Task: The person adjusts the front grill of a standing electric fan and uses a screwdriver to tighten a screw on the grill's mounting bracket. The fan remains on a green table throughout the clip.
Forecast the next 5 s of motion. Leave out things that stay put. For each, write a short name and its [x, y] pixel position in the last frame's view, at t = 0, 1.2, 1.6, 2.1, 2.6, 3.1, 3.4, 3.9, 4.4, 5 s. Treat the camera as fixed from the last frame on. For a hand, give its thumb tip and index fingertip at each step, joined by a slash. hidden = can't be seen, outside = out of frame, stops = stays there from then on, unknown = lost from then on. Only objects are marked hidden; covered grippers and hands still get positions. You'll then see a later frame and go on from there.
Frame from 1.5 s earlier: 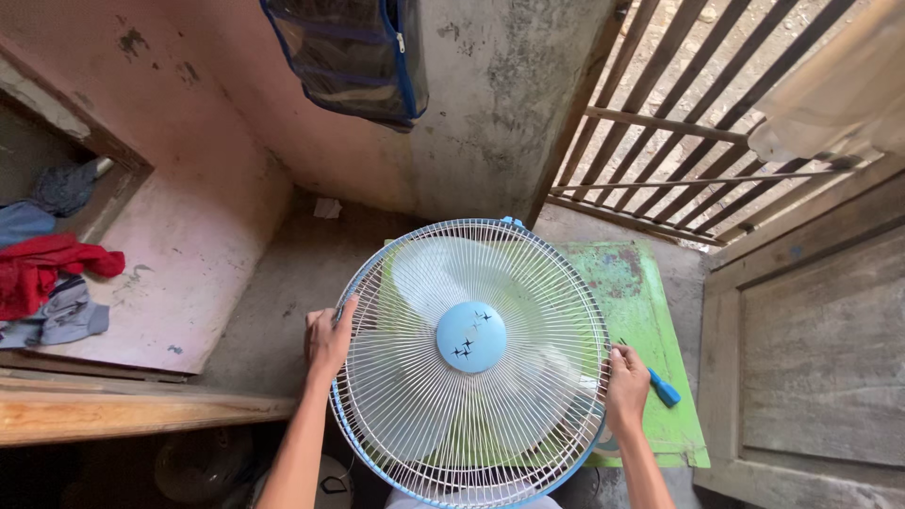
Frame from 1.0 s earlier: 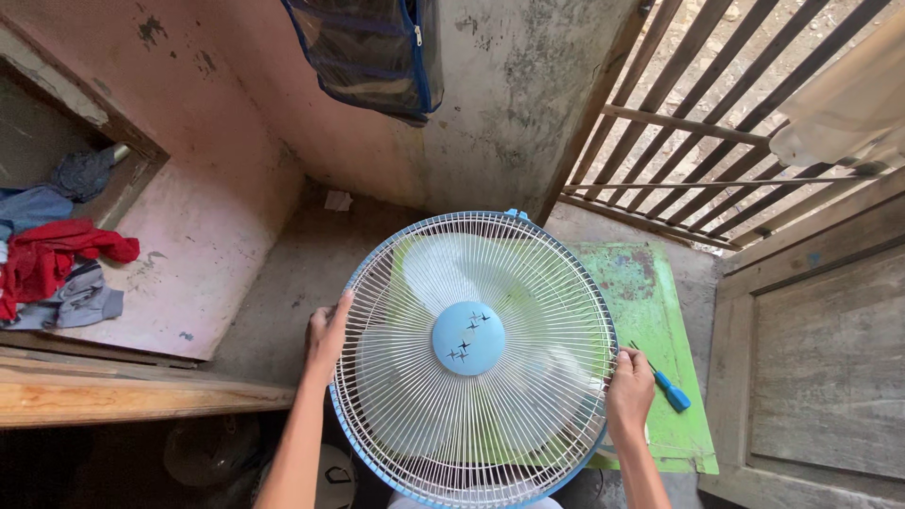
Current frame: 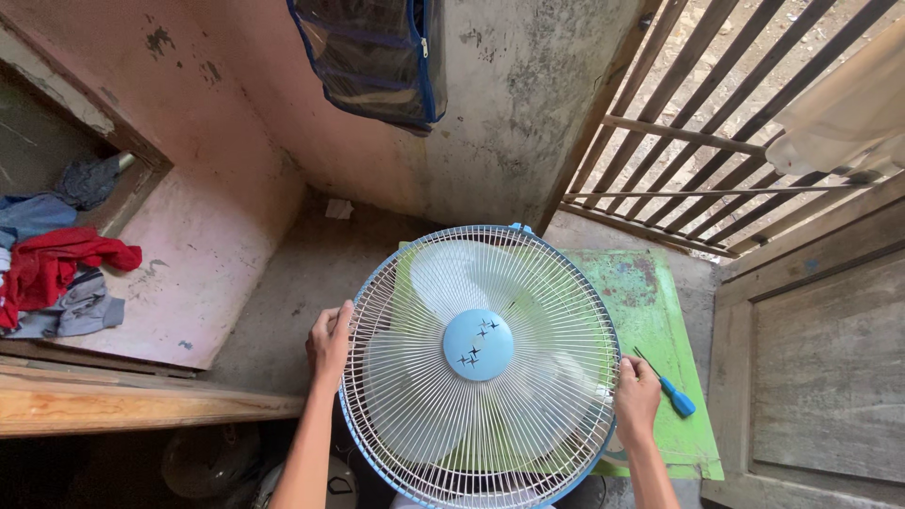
electric fan with white wire grill and blue hub: [478, 345] [485, 339] [483, 338] [485, 333] [481, 341] [474, 333] [474, 331] [471, 320] stops
left hand: [348, 305]/[351, 317] [342, 335]/[350, 330] [339, 332]/[343, 328] [340, 329]/[350, 330] [341, 331]/[354, 334] [329, 355]/[331, 347] [334, 383]/[337, 372] [343, 401]/[348, 390] [337, 410]/[337, 390] [336, 414]/[332, 393]
right hand: [626, 360]/[619, 358] [630, 349]/[623, 348] [627, 353]/[622, 352] [630, 351]/[631, 349] [628, 360]/[622, 363] [612, 408]/[606, 400] [596, 441]/[590, 429] [578, 451]/[574, 434] [578, 451]/[576, 432] [578, 449]/[582, 432]

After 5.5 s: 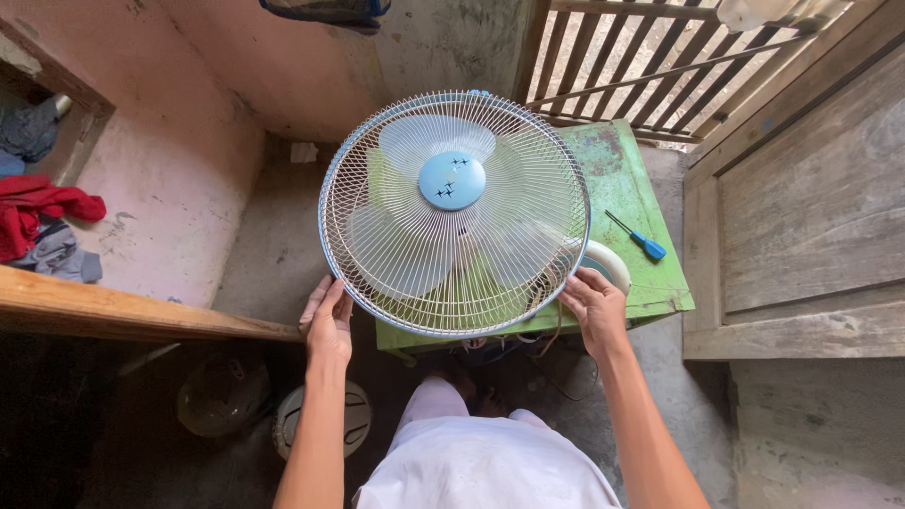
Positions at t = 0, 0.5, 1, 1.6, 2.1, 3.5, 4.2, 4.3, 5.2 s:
left hand: [337, 285]/[330, 275] [344, 290]/[342, 284] [344, 283]/[346, 282] [342, 283]/[343, 281] [348, 279]/[345, 280] [346, 274]/[348, 270] [361, 280]/[362, 272] stops
right hand: [572, 277]/[568, 269] [593, 248]/[588, 244] [588, 251]/[586, 242] [577, 282]/[580, 275] [795, 471]/[828, 471] [583, 249]/[576, 246] [597, 227]/[595, 223] [598, 226]/[594, 221] [602, 221]/[593, 217]

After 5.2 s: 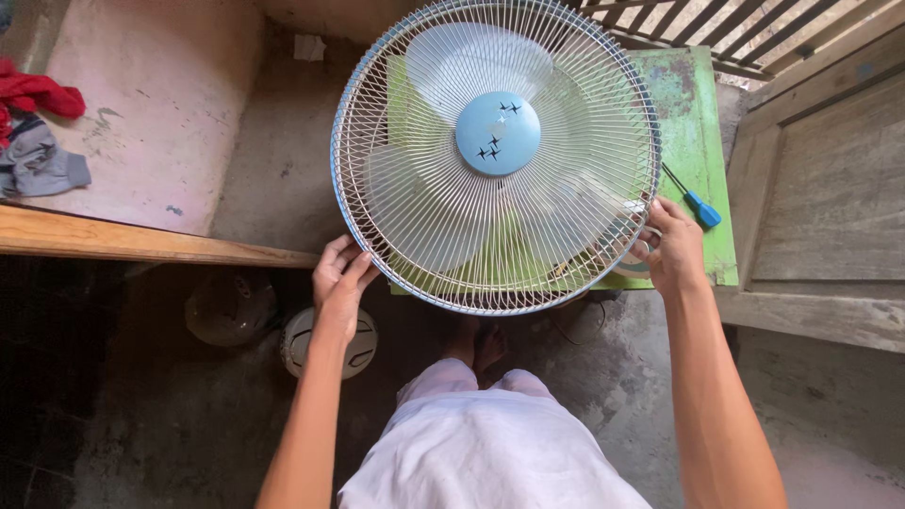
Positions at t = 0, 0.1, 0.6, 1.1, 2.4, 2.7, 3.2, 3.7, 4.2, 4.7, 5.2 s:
electric fan with white wire grill and blue hub: [498, 133] [500, 137] [494, 142] [496, 133] [482, 152] [477, 148] [476, 144] [476, 148] [487, 140] [483, 149] [486, 150]
left hand: [368, 253]/[361, 234] [372, 256]/[365, 240] [390, 292]/[380, 274] [389, 289]/[375, 280] [385, 298]/[376, 291] [388, 302]/[376, 283] [387, 300]/[377, 277] [370, 299]/[375, 285] [384, 297]/[375, 283] stops
right hand: [656, 206]/[644, 198] [655, 207]/[643, 200] [638, 246]/[636, 244] [611, 273]/[607, 266] [463, 337]/[435, 289] [466, 323]/[435, 277] [467, 319]/[430, 276] [467, 322]/[428, 278] [557, 220]/[579, 187] [563, 166]/[592, 126] [600, 115]/[641, 112]

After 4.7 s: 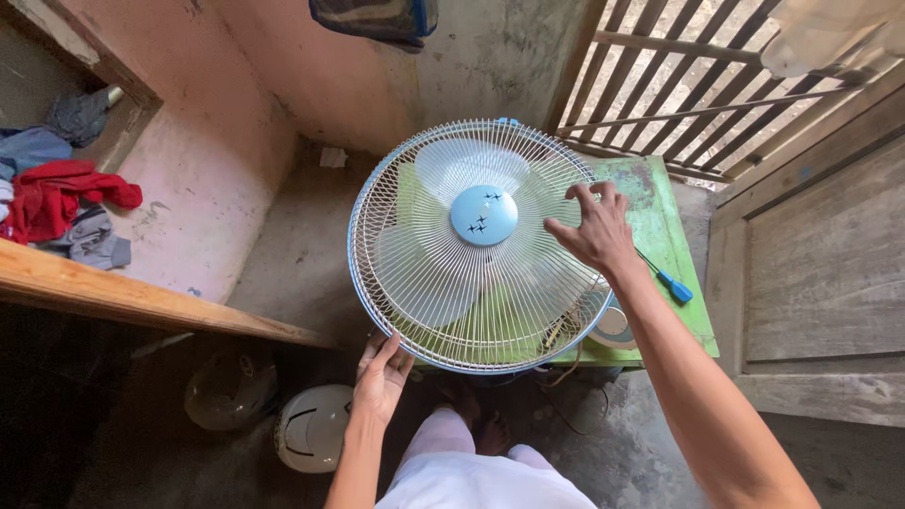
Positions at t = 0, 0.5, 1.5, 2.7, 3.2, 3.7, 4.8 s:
electric fan with white wire grill and blue hub: [484, 215] [486, 217] [486, 219] [481, 221] [482, 223] [480, 219] [484, 248]
left hand: [395, 339]/[389, 332] [396, 339]/[388, 334] [394, 335]/[393, 342] [385, 341]/[383, 344] [385, 343]/[382, 342] [346, 303]/[348, 298] [357, 211]/[366, 216]
right hand: [548, 228]/[570, 198] [578, 191]/[612, 190] [549, 184]/[579, 186] [623, 297]/[609, 294] [611, 308]/[607, 298] [618, 293]/[609, 291] [624, 242]/[613, 248]

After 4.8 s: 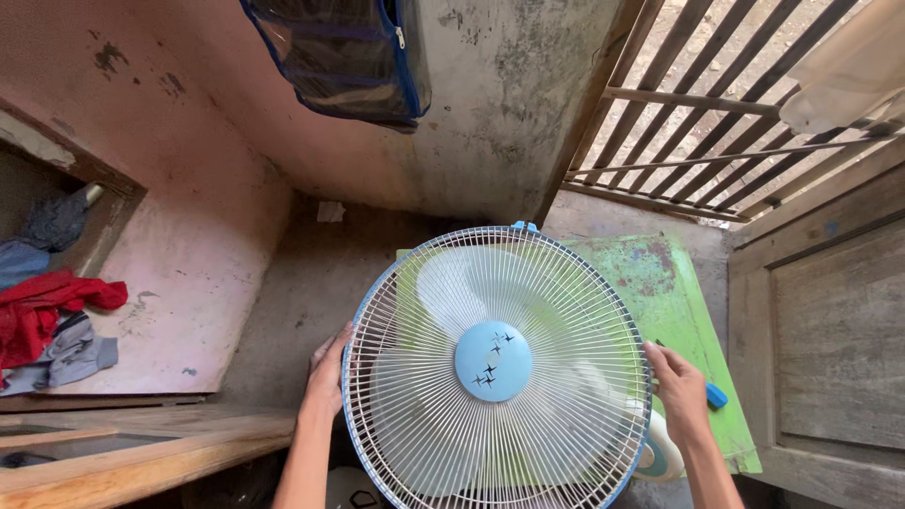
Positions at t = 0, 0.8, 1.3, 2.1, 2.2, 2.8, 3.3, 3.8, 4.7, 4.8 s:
left hand: [349, 330]/[359, 328] [350, 319]/[357, 323] [338, 368]/[341, 370] [364, 480]/[367, 457] [362, 485]/[366, 460] [361, 489]/[359, 466] outside/[363, 470] [382, 498]/[386, 490] [402, 507]/[396, 497] [406, 507]/[400, 495]
right hand: [651, 347]/[637, 348] [638, 334]/[627, 339] [653, 373]/[640, 376] [617, 496]/[603, 478] [616, 495]/[602, 476] [616, 492]/[616, 472] [616, 497]/[616, 474] [650, 406]/[663, 371] outside/[488, 474] outside/[484, 477]

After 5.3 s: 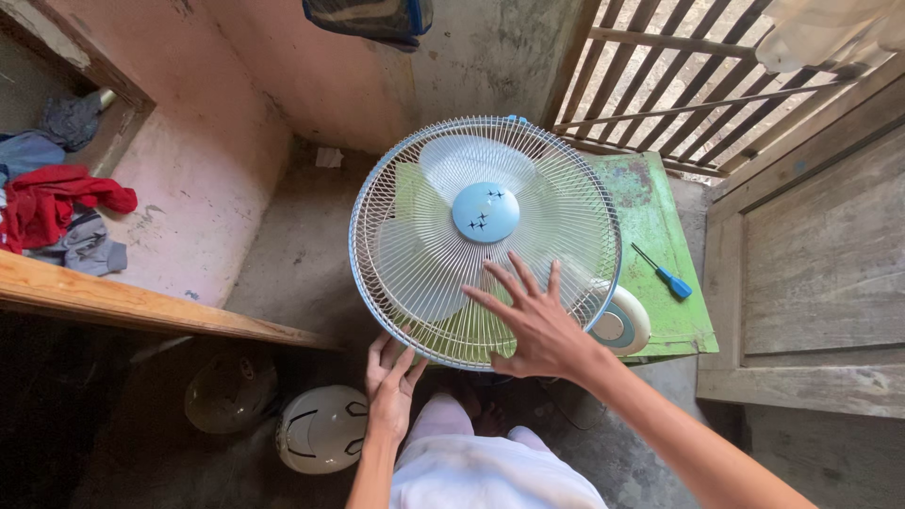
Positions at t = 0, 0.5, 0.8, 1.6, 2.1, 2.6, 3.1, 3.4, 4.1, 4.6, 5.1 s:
electric fan with white wire grill and blue hub: [485, 212] [483, 216] [483, 215] [482, 215] [481, 217] [480, 220] [479, 215] [483, 224] [485, 231] [484, 239] [477, 240]
left hand: [409, 353]/[394, 329] [407, 354]/[395, 334] [399, 348]/[396, 337] [376, 339]/[383, 334] [359, 303]/[363, 305] [356, 304]/[356, 306] [347, 261]/[348, 255] [352, 264]/[353, 258] [346, 225]/[353, 229] [354, 210]/[359, 209] [373, 167]/[380, 174]
right hand: [497, 367]/[463, 287] [481, 369]/[450, 335] [480, 368]/[456, 327] [602, 313]/[593, 310] [603, 317]/[597, 311] [597, 320]/[599, 314] [612, 281]/[604, 279] [615, 288]/[608, 285] [621, 260]/[616, 259] [619, 262]/[614, 258] [614, 224]/[603, 232]

